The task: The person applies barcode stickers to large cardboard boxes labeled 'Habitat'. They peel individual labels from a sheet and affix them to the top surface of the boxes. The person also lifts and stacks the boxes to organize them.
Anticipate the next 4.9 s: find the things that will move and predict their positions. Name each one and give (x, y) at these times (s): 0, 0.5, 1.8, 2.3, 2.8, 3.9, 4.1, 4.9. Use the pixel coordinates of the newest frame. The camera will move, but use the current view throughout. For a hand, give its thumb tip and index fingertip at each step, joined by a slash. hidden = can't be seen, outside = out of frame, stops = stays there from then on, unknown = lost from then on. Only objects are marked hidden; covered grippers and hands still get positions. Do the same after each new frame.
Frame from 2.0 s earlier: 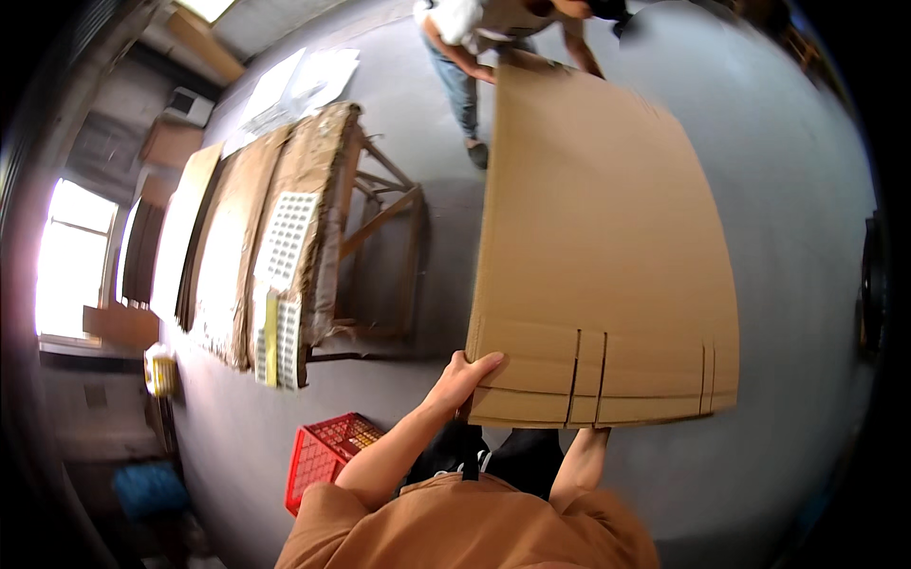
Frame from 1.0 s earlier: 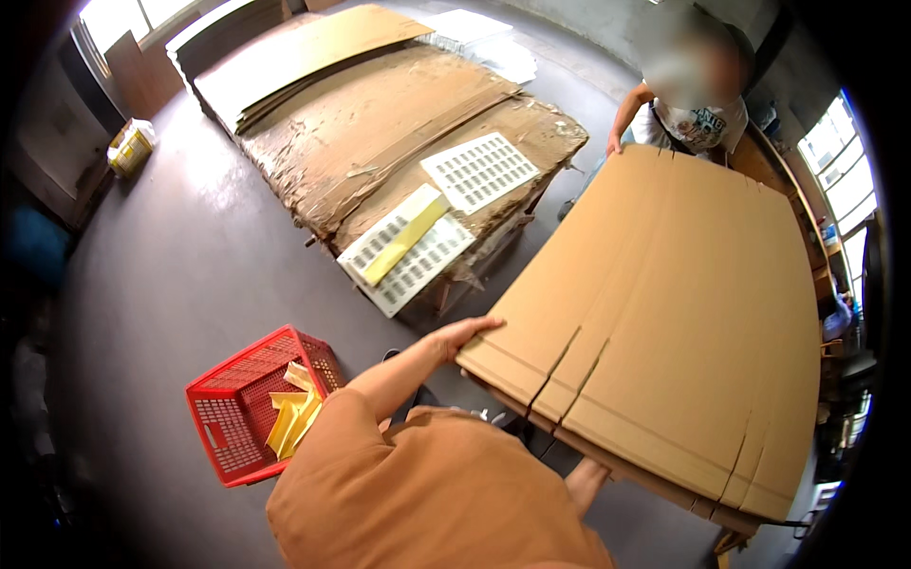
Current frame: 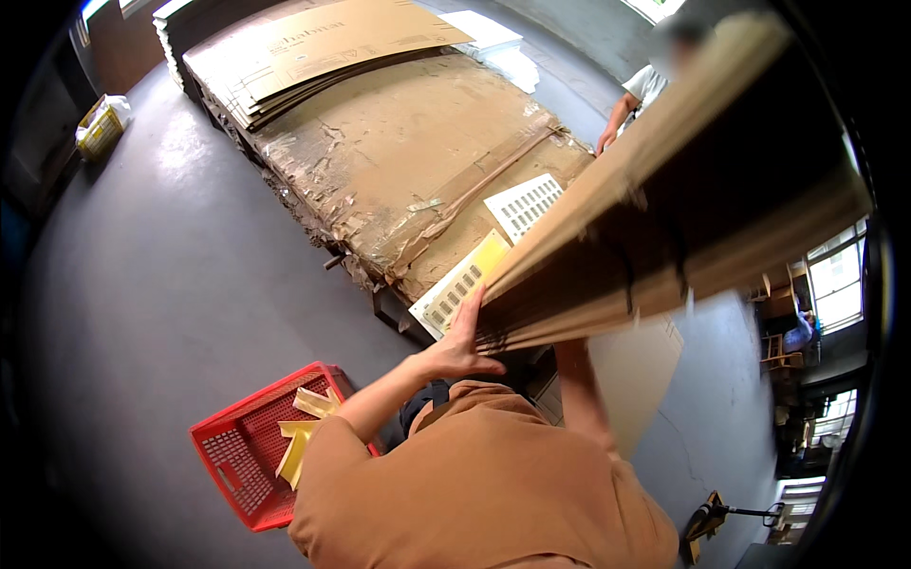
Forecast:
stack of flat cardboard boxes: (669, 213) (473, 146) (480, 154) stops
stack of flat cardboard boxes: (626, 377) (626, 377) (626, 377) (626, 377) (622, 371) (613, 358) (606, 360) (682, 348)
left hand: (500, 363)/(486, 286) (416, 229)/(386, 214) (539, 396)/(519, 380) (530, 371)/(503, 363) (554, 375)/(539, 373) (582, 407)/(554, 395) (570, 400)/(547, 396) (582, 385)/(574, 399)
right hand: (590, 283)/(579, 265) (479, 230)/(468, 219) (562, 454)/(540, 473) (564, 445)/(548, 441) (579, 437)/(573, 427) (545, 458)/(536, 448) (533, 461)/(522, 452) (622, 448)/(609, 443)

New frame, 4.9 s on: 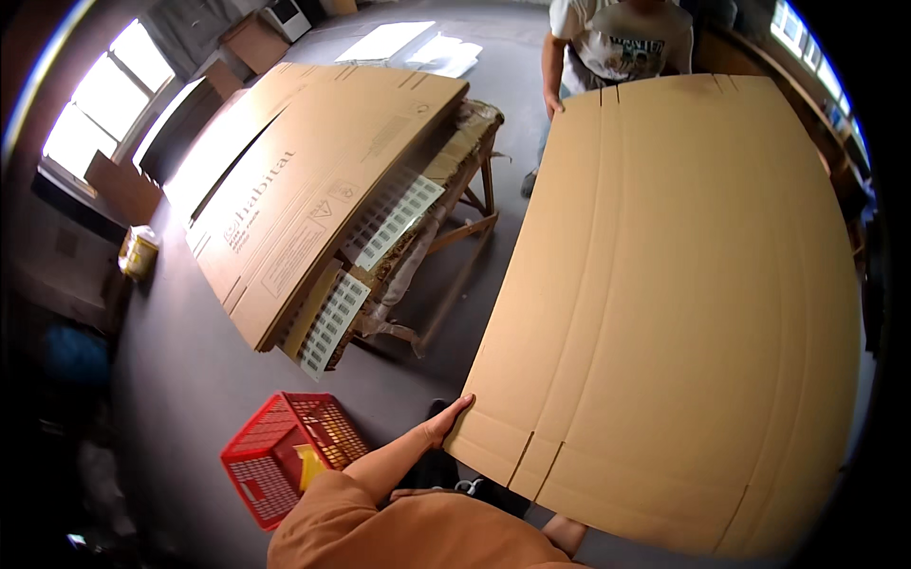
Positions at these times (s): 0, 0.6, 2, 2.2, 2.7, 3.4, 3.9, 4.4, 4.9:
stack of flat cardboard boxes: (676, 299) (612, 115) (304, 180) stops
stack of flat cardboard boxes: hidden (623, 365) (623, 365) (623, 365) (623, 365) (602, 349) (577, 305) (638, 299) (309, 190)
left hand: (471, 391)/(489, 408) (377, 338)/(423, 357) (459, 401)/(457, 413) (481, 406)/(467, 413) (514, 352)/(510, 368) (517, 389)/(505, 378) (462, 355)/(440, 340) (438, 353)/(462, 365) (346, 352)/(375, 367)
right hand: (605, 469)/(595, 459) (446, 359)/(476, 306) (476, 394)/(501, 387) (552, 437)/(552, 448) (582, 468)/(559, 466) (588, 461)/(587, 448) (558, 444)/(554, 426) (606, 521)/(598, 505) (144, 436)/(98, 410)

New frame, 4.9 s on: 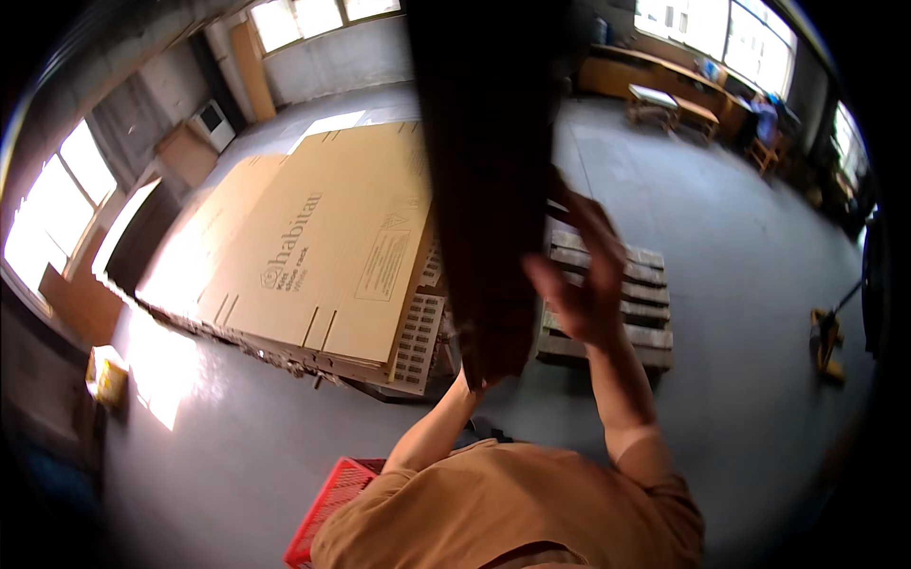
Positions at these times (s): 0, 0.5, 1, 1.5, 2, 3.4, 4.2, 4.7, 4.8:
stack of flat cardboard boxes: (491, 178) (328, 230) (316, 261) (359, 230) stops
thin bundle of flat Habitat boxes: hidden (322, 217) (299, 242) (320, 225) (307, 205) (194, 127) (148, 151) (160, 174) (187, 163)
left hand: (492, 317)/(520, 316) (491, 369)/(503, 379) (331, 380)/(334, 376) (352, 328)/(340, 288) (276, 267)/(284, 243) (103, 72)/(95, 71) unknown
right hand: (537, 258)/(564, 185) (350, 349)/(332, 308) (405, 318)/(421, 276) (360, 339)/(383, 302) (376, 332)/(396, 293) (346, 281)/(349, 250) (275, 56)/outside (242, 125)/(254, 104) (385, 111)/(398, 96)

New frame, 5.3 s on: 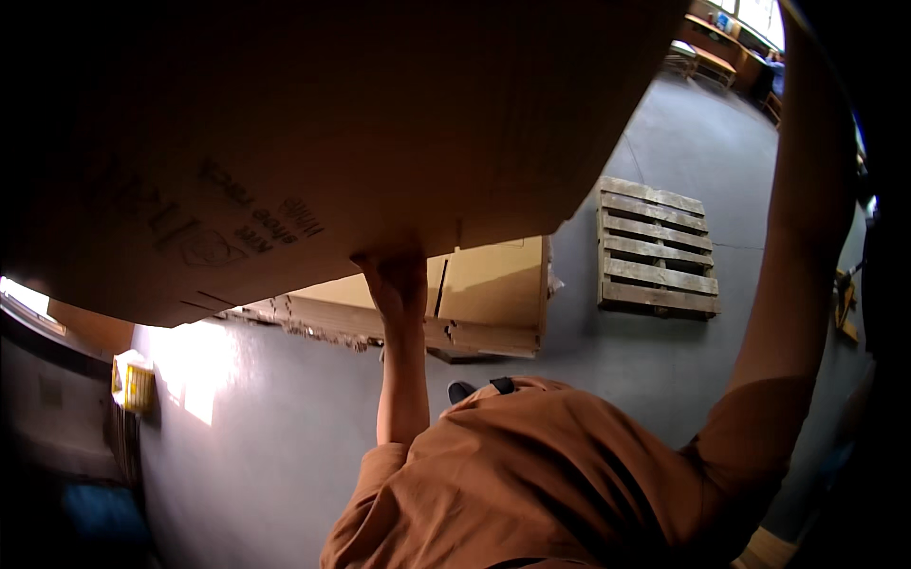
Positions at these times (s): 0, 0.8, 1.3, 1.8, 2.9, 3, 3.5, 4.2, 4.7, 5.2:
thin bundle of flat Habitat boxes: (327, 142) (392, 204) (396, 206) (404, 183) (390, 199) stops
yellow barcode label sheet: hidden hidden hidden (481, 326) (515, 296) (550, 299) (620, 273) (405, 288) (401, 272) (425, 272)
left hand: (349, 262)/(376, 225) (362, 297)/(377, 294) (351, 298)/(362, 310) (340, 297)/(348, 316) (334, 297)/(343, 312) (333, 296)/(344, 309) (488, 293)/(481, 259) (384, 288)/(389, 270) (366, 310)/(359, 251) (394, 293)/(380, 258)
right hand: (761, 134)/(759, 133) (532, 83)/(531, 73) (506, 183)/(518, 176) (511, 333)/(524, 332) (538, 324)/(537, 322) (576, 321)/(574, 319) (692, 289)/(682, 288) (478, 295)/(500, 227) (452, 278)/(454, 236) (484, 278)/(489, 259)

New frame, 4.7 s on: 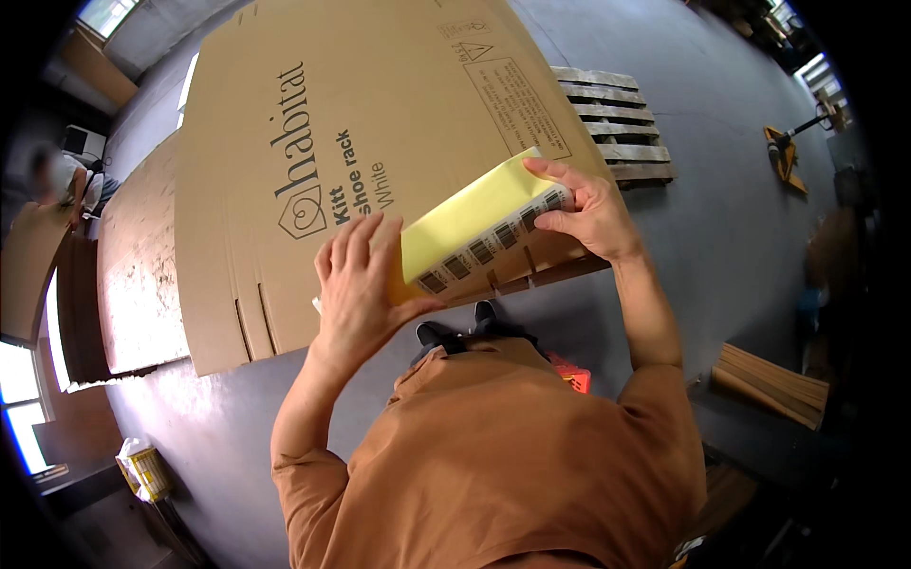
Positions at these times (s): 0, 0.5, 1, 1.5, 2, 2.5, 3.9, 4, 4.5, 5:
yellow barcode label sheet: (463, 230) (484, 221) (487, 252) (480, 256) (494, 248) (494, 218) (440, 338) (441, 331) (430, 328) (419, 327)
white barcode sticker: hidden hidden hidden (467, 247) (471, 126) (453, 131) stops
white barcode sticker: hidden hidden hidden hidden (510, 121) (484, 129) (412, 245) (413, 245) (413, 243) (401, 259)
left hand: (432, 294)/(396, 223) (447, 257)/(424, 221) (452, 256)/(440, 252) (448, 243)/(448, 236) (463, 221)/(443, 224) (475, 186)/(450, 146) (422, 299)/(404, 258) (426, 296)/(402, 255) (439, 278)/(423, 240) (370, 268)/(366, 266)
right hand: (537, 221)/(523, 171) (566, 212)/(565, 189) (556, 217)/(556, 181) (486, 229)/(486, 227) (475, 104)/(476, 106) (456, 121)/(457, 123) (422, 234)/(429, 208) (424, 235)/(429, 210) (441, 169)/(451, 124) (469, 326)/(457, 296)

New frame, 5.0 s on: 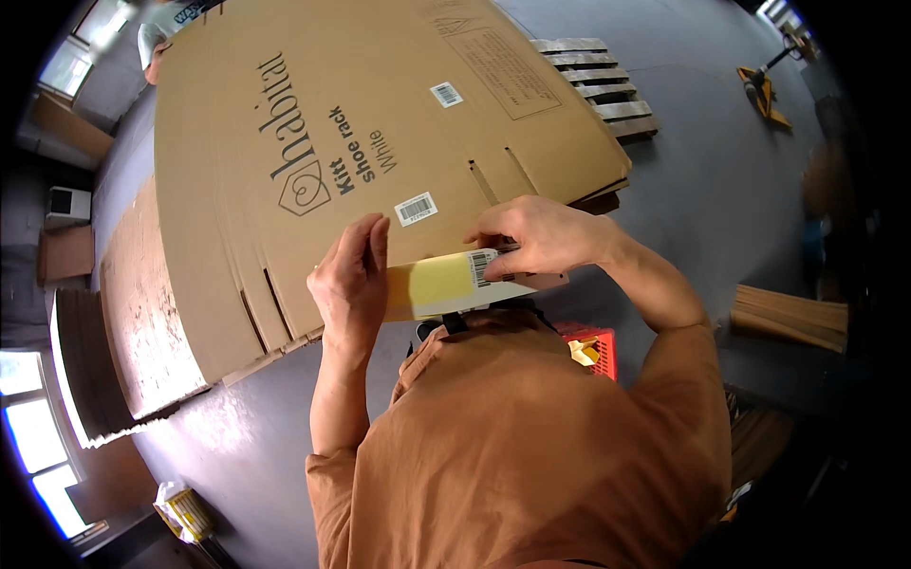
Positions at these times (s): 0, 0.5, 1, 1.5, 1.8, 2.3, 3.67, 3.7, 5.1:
yellow barcode label sheet: (444, 282) (450, 259) (459, 229) (467, 184) (472, 172) (469, 243) (442, 276) (437, 281) (429, 245)
white barcode sticker: hidden hidden (506, 210) (461, 92) (457, 93) hidden (461, 89) (461, 89) hidden
white barcode sticker: hidden hidden hidden (491, 84) (487, 89) (459, 90) (446, 200) (444, 202) hidden
left hand: (384, 224)/(379, 223) (446, 216)/(450, 195) (436, 192)/(433, 186) (471, 146)/(460, 118) (496, 131)/(459, 105) (499, 204)/(466, 172) (476, 232)/(449, 195) (472, 238)/(445, 203) (449, 181)/(446, 183)
right hand: (496, 271)/(477, 244) (501, 228)/(496, 216) (499, 201)/(499, 196) (453, 88)/(453, 89) (450, 91)/(453, 91) (465, 76)/(456, 50) (499, 182)/(497, 157) (505, 197)/(500, 173) (511, 176)/(515, 168)

